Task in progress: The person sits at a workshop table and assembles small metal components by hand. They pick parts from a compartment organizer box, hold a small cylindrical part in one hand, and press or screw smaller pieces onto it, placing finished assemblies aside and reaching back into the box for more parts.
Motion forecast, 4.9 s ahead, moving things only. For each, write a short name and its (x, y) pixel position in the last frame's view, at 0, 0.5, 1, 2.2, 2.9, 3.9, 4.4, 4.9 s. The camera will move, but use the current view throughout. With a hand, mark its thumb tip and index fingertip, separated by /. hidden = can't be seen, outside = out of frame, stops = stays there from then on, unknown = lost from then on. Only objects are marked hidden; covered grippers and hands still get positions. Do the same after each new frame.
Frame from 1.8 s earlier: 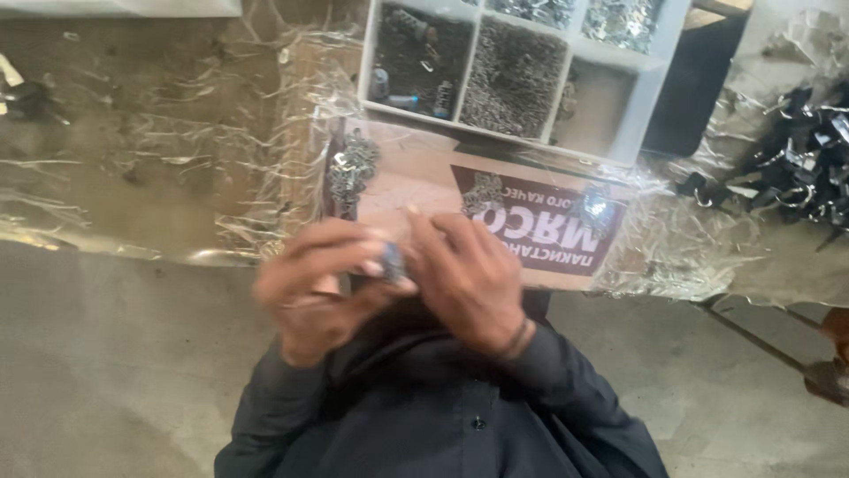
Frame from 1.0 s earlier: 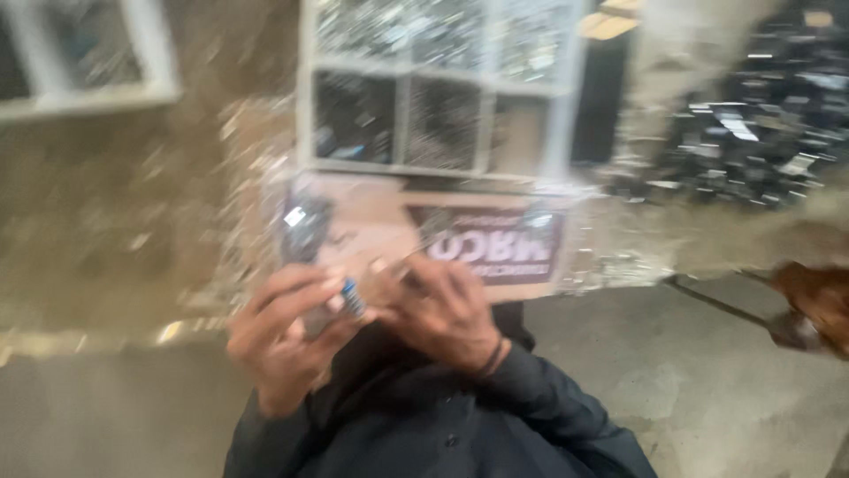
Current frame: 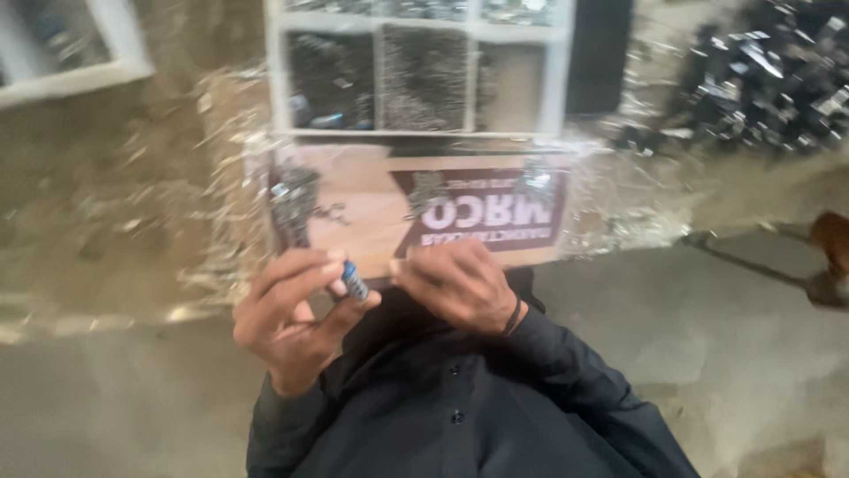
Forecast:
blue-tipped metal lock cylinder: (354, 281) (444, 286) (463, 287) (477, 288) (405, 277) (430, 272) (460, 280) (484, 288)
left hand: (375, 293)/(336, 266) (446, 302)/(434, 264) (463, 305)/(454, 267) (484, 304)/(475, 271) (417, 294)/(390, 261) (436, 287)/(419, 256) (462, 296)/(453, 262) (484, 306)/(478, 269)
right hand: (413, 282)/(394, 265) (473, 289)/(471, 280) (485, 290)/(484, 287) (485, 289)/(484, 268) (432, 282)/(455, 221) (427, 273)/(450, 208) (462, 271)/(515, 205) (522, 298)/(530, 297)

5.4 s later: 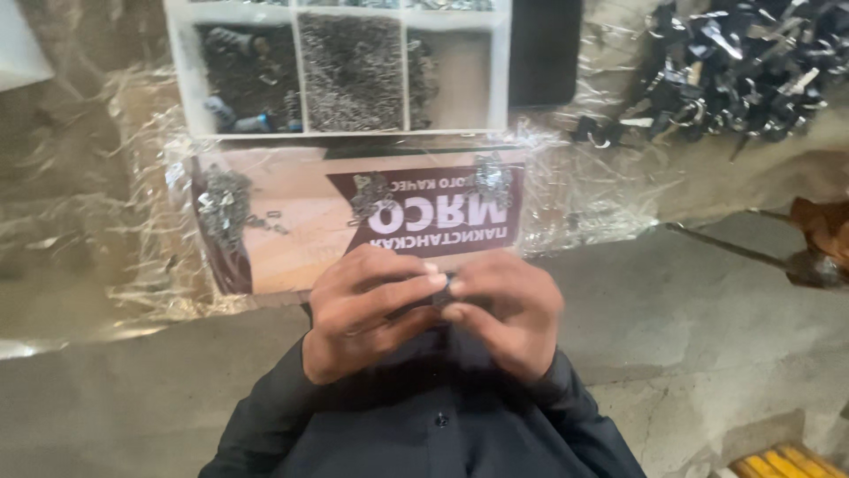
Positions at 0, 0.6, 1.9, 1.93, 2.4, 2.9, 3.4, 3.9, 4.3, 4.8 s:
blue-tipped metal lock cylinder: (442, 293) (420, 281) (440, 287) (442, 286) (446, 289) (401, 285) (399, 284) (426, 297) (431, 294) (255, 298)
left hand: (445, 313)/(438, 279) (428, 301)/(410, 268) (441, 307)/(431, 269) (442, 307)/(431, 270) (447, 310)/(440, 273) (410, 302)/(388, 269) (410, 301)/(385, 269) (428, 314)/(416, 278) (428, 307)/(419, 275) (287, 315)/(231, 291)
right hand: (450, 309)/(460, 287) (428, 257)/(478, 197) (457, 299)/(458, 292) (457, 299)/(458, 292) (459, 300)/(461, 294) (416, 269)/(428, 236) (437, 296)/(430, 293) (443, 296)/(458, 291) (452, 293)/(453, 286) (295, 286)/(296, 227)

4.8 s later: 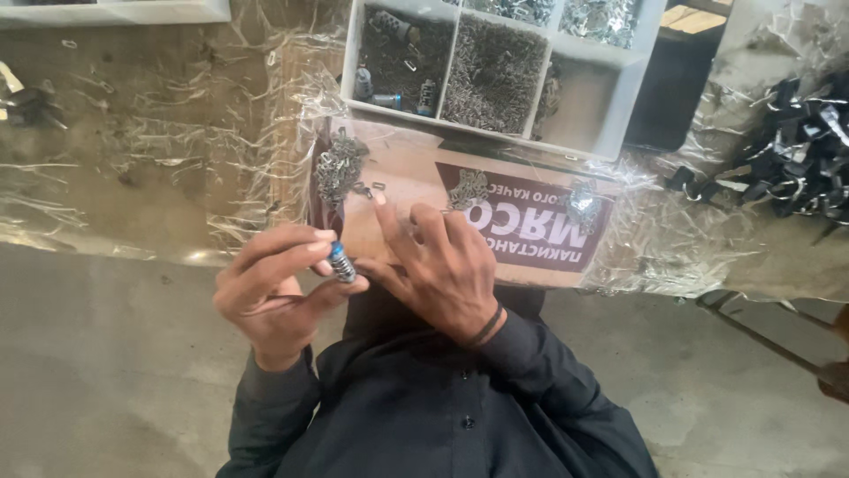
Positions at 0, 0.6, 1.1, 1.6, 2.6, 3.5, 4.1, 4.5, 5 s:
blue-tipped metal lock cylinder: (342, 263) (484, 275) (497, 285) (508, 286) (530, 238) (513, 248) (536, 276) hidden hidden
black-headed keys on a ring: (707, 191) (707, 191) (707, 191) (707, 191) (609, 259) (569, 263) (588, 289) hidden hidden
left hand: (364, 286)/(325, 250) (479, 292)/(479, 253) (497, 302)/(490, 261) (505, 307)/(512, 266) (524, 247)/(539, 228) (499, 256)/(497, 232) (476, 263)/(470, 244) (442, 250)/(429, 223) (481, 242)/(476, 212)
right hand: (367, 263)/(387, 209) (537, 277)/(541, 272) (519, 292)/(519, 289) (517, 288)/(525, 264) (582, 263)/(591, 243) (538, 261)/(549, 238) (574, 279)/(578, 264) outside (785, 87)/(822, 72)

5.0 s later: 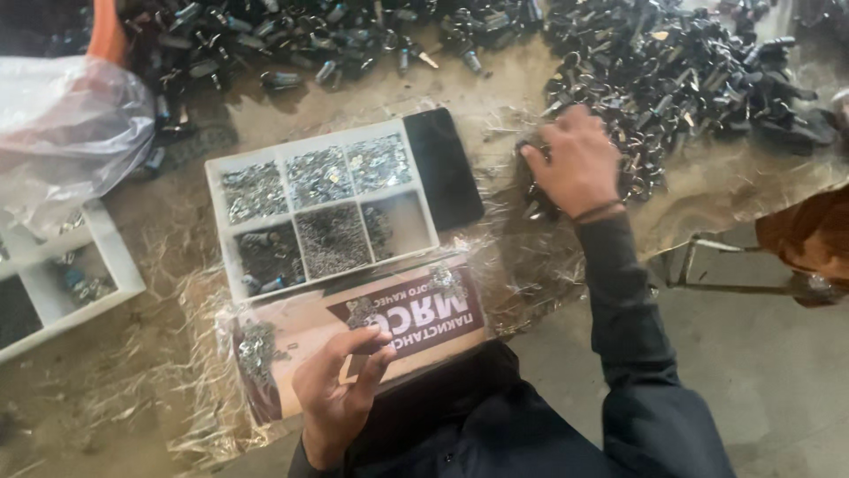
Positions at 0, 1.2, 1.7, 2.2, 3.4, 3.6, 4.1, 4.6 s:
black-headed keys on a ring: (531, 149) (469, 336) (510, 230) (498, 237) (499, 245) stops
blue-tipped metal lock cylinder: hidden hidden hidden hidden hidden hidden (340, 290) (368, 299)
left hand: (387, 349)/(370, 329) (447, 354)/(453, 344) (267, 292)/(262, 278) (255, 255)/(249, 237) (253, 273)/(257, 246) (256, 248)/(261, 251) (341, 323)/(333, 298) (370, 307)/(349, 288)
right hand: (530, 149)/(542, 133) (469, 349)/(458, 329) (513, 227)/(507, 217) (505, 229)/(509, 222) (370, 325)/(368, 313) (375, 324)/(374, 312) (363, 304)/(358, 287) (381, 305)/(383, 290)

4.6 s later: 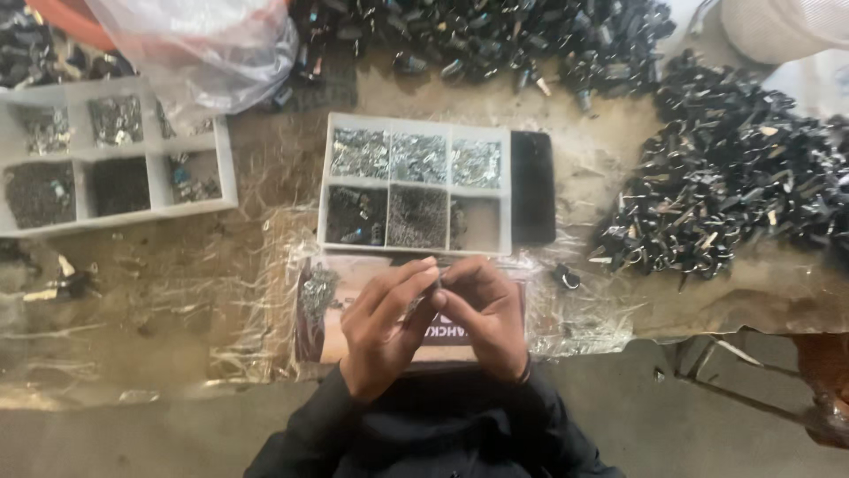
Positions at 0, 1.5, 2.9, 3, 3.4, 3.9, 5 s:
blue-tipped metal lock cylinder: (435, 285) (403, 227) stops
left hand: (438, 292)/(430, 269) (406, 242)/(400, 206) (409, 236)/(399, 205) (412, 237)/(400, 206) (409, 237)/(403, 208) (412, 238)/(400, 208) (416, 243)/(400, 211)
right hand: (440, 296)/(447, 283) (420, 217)/(423, 203) (424, 224)/(422, 221) stops

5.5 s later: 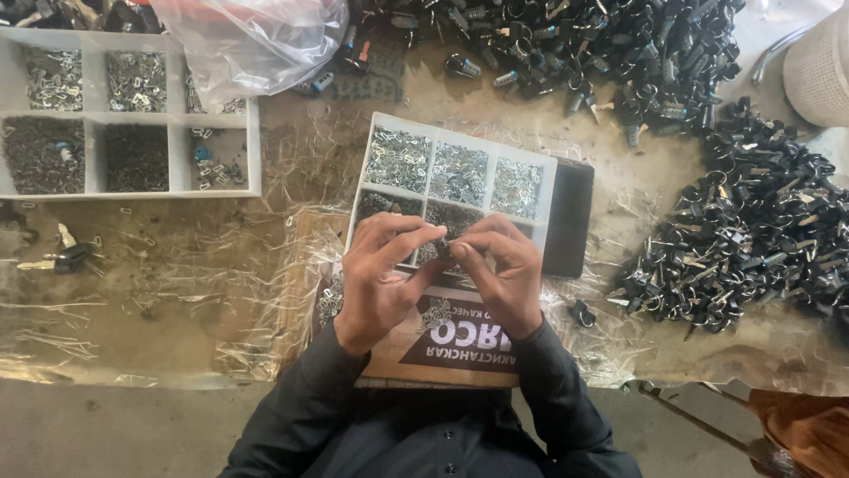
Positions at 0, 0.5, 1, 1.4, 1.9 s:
right hand: (456, 248)/(455, 248) (458, 249)/(458, 250) (454, 250)/(457, 249) (470, 237)/(477, 227) (468, 242)/(467, 231)

